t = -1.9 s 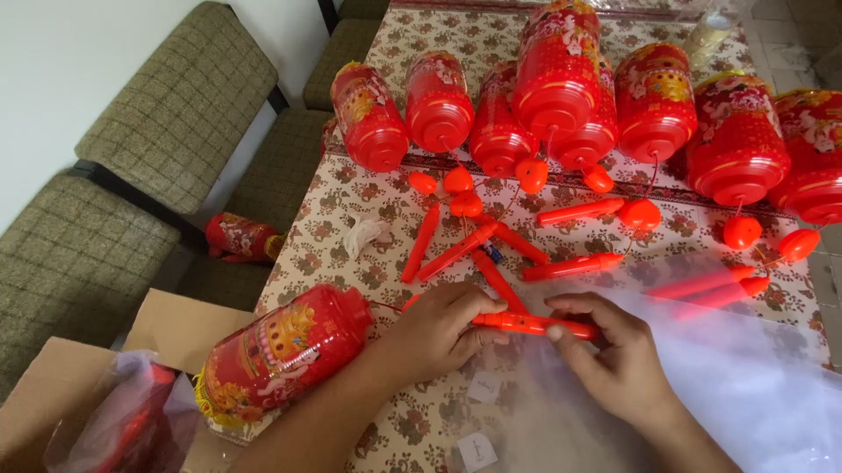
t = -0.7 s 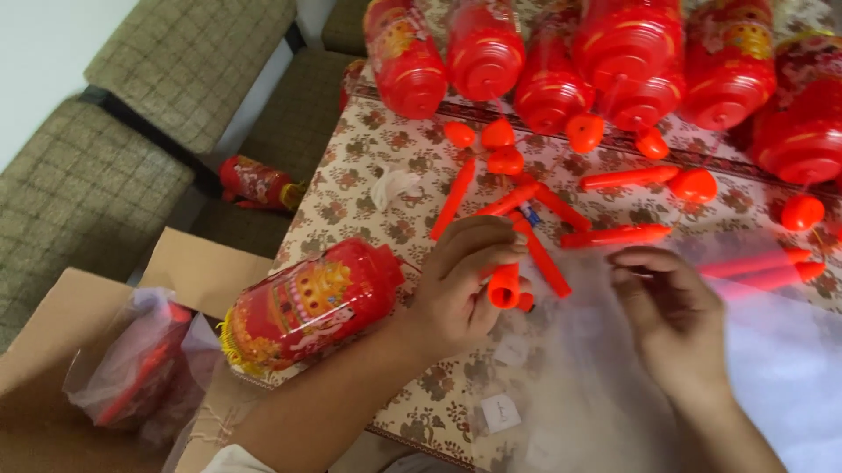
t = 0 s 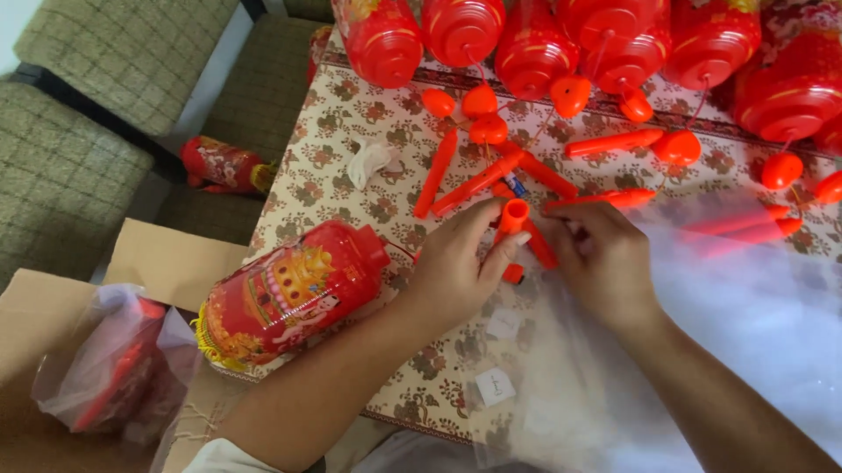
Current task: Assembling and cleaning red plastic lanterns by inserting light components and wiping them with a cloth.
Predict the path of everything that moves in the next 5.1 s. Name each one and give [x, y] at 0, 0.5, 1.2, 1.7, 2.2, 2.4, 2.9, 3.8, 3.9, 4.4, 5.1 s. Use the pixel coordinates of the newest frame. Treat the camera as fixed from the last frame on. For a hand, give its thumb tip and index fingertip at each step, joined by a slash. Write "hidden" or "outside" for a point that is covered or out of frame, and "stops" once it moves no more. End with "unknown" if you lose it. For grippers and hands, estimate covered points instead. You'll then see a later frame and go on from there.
red plastic handle tube: [510, 223] [512, 227] [523, 238] [536, 263] [536, 261] [537, 264] [542, 259] [549, 263] [571, 254] [567, 245] [569, 270]
red handle top with switch: [512, 273] [515, 277] [532, 269] [527, 279] hidden hidden hidden hidden [523, 262] [514, 277] [521, 250]
blue and silver batteries: [514, 185] [542, 203] [598, 237] [596, 280] [566, 271] [563, 272] [559, 262] hidden hidden hidden hidden
left hand: [520, 237]/[510, 205] [524, 240]/[514, 213] [525, 253]/[530, 225] [525, 257]/[550, 240] [535, 259]/[558, 236] [529, 262]/[550, 243] [533, 264]/[555, 240] [546, 274]/[553, 247] [554, 274]/[551, 228] [511, 288]/[524, 273] [516, 261]/[530, 241]
right hand: [548, 220]/[549, 212] [510, 191]/[525, 183] [580, 251]/[583, 215] [579, 288]/[582, 262] [558, 280]/[557, 251] [554, 278]/[558, 250] [551, 274]/[557, 239] [540, 275]/[548, 239] [566, 271]/[566, 239] [568, 257]/[546, 222] [554, 285]/[541, 254]

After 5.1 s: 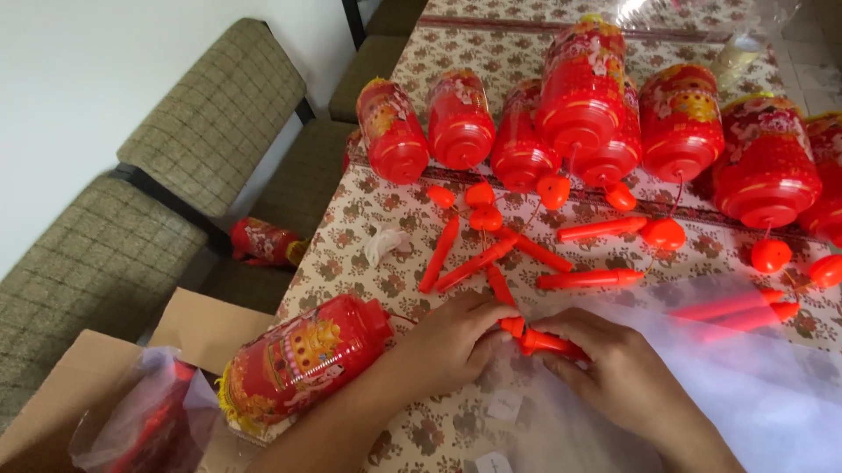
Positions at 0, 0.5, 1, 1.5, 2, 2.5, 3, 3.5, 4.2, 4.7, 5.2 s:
red plastic handle tube: [555, 346] [553, 349] [554, 351] [549, 345] [550, 342] [550, 341] [550, 336] [543, 329] [544, 331] stops
left hand: [503, 335]/[518, 317] [522, 355]/[525, 341] [522, 356]/[528, 340] [519, 350]/[530, 326] [515, 347]/[525, 317] [512, 344]/[522, 319] [516, 341]/[524, 307] [516, 347]/[511, 316] [508, 337]/[511, 316] [511, 345]/[511, 321] [510, 341]/[512, 312]
right hand: [543, 360]/[529, 329] [530, 366]/[525, 338] [537, 364]/[533, 338] [536, 361]/[530, 331] [545, 361]/[534, 324] [551, 358]/[544, 329] [548, 358]/[547, 324] [548, 343]/[541, 315] [543, 349]/[542, 317] [549, 352]/[542, 324] [549, 354]/[550, 320]

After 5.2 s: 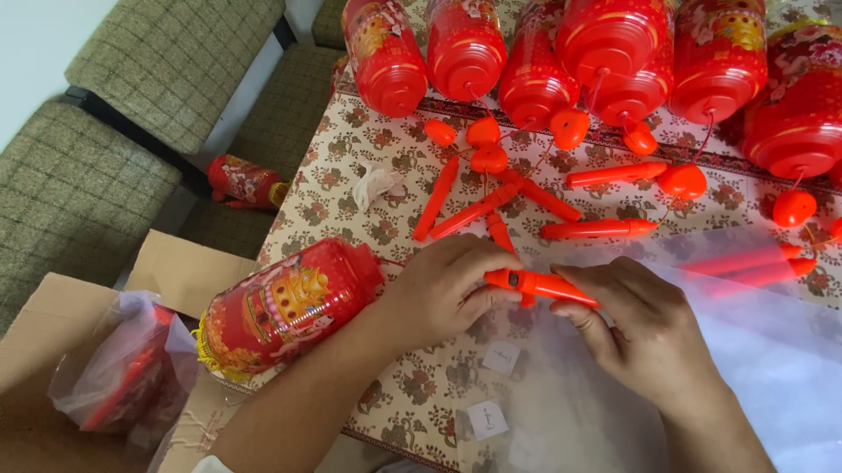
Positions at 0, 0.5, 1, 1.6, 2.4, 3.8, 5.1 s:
red plastic handle tube: [560, 288] [566, 287] [553, 290] [543, 287] [559, 300] [565, 297] [567, 306]
red handle top with switch: [501, 279] [506, 278] [506, 281] [507, 281] [506, 288] [507, 288] [507, 298]
left hand: [514, 297]/[518, 266] [520, 300]/[526, 260] [518, 305]/[528, 264] [517, 303]/[524, 268] [514, 298]/[531, 271] [517, 309]/[529, 276] [514, 318]/[507, 295]
right hand: [557, 312]/[561, 275] [558, 308]/[565, 274] [560, 308]/[556, 273] [563, 290]/[561, 290] [549, 319]/[550, 282] [556, 316]/[557, 284] [554, 313]/[552, 297]

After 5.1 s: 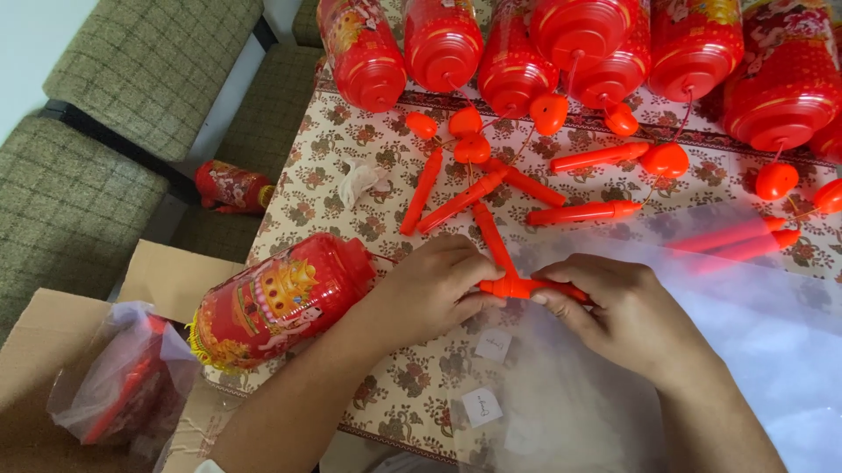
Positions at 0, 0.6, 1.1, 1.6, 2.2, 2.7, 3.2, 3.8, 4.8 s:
left hand: [501, 306]/[493, 283] [503, 301]/[504, 262] [500, 295]/[507, 269] [501, 296]/[506, 269] [507, 294]/[508, 275] [505, 299]/[501, 260] stops
right hand: [540, 298]/[538, 283] [542, 297]/[545, 281] [545, 306]/[548, 275] [541, 309]/[545, 279] [540, 309]/[542, 282] [548, 304]/[550, 275] [544, 304]/[552, 269] stops

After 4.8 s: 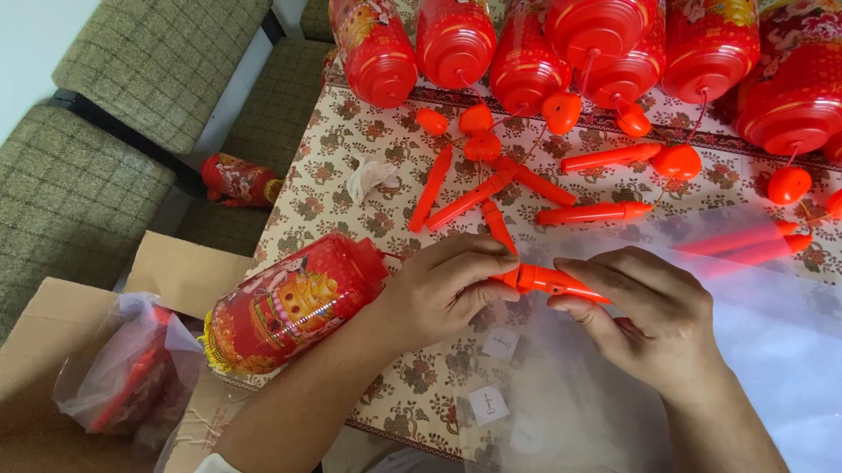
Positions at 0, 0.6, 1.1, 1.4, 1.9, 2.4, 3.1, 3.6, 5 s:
red handle top with switch: [505, 275] [511, 268] [509, 268] [509, 271] [511, 273] [511, 272] [516, 275] [520, 281] [522, 281]
left hand: [515, 293]/[512, 263] [485, 269]/[528, 249] [505, 280]/[526, 249] [508, 283]/[522, 257] [506, 286]/[524, 256] [506, 286]/[523, 255] [508, 291]/[524, 257] [506, 291]/[527, 267] [508, 294]/[527, 265]
right hand: [554, 304]/[563, 268] [562, 299]/[573, 264] [560, 300]/[571, 266] [556, 302]/[567, 268] [556, 304]/[564, 268] [554, 303]/[563, 266] [548, 315]/[581, 264] [572, 299]/[562, 280] [557, 310]/[560, 275]

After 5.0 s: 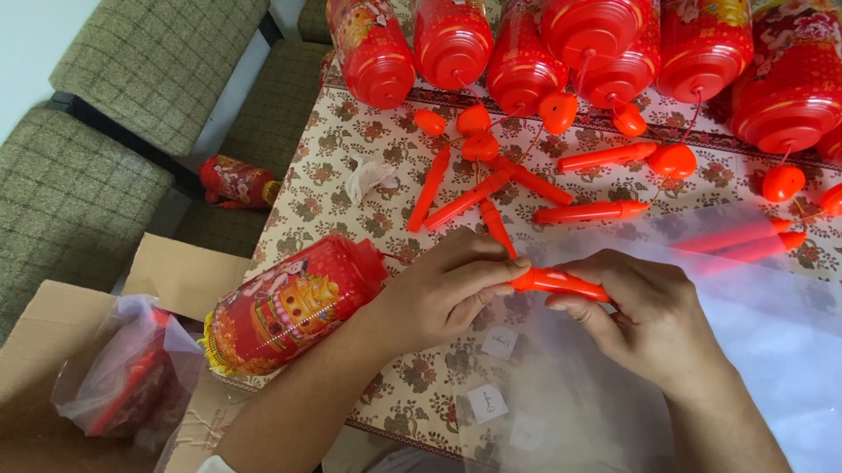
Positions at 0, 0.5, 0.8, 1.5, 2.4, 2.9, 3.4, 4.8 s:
red handle top with switch: [520, 280] [512, 274] [513, 273] [508, 271] [508, 283] [509, 285] [506, 284] [502, 278]
left hand: [506, 293]/[524, 264] [503, 287]/[521, 281] [503, 286]/[519, 278] [512, 292]/[524, 283] [515, 297]/[529, 270] [518, 300]/[531, 271] [515, 297]/[528, 270] [511, 295]/[523, 261]
right hand: [554, 308]/[557, 273] [566, 298]/[564, 286] [547, 309]/[577, 282] [556, 304]/[552, 285] [550, 302]/[539, 270] [543, 309]/[545, 282] [538, 312]/[554, 283] [546, 299]/[543, 273]

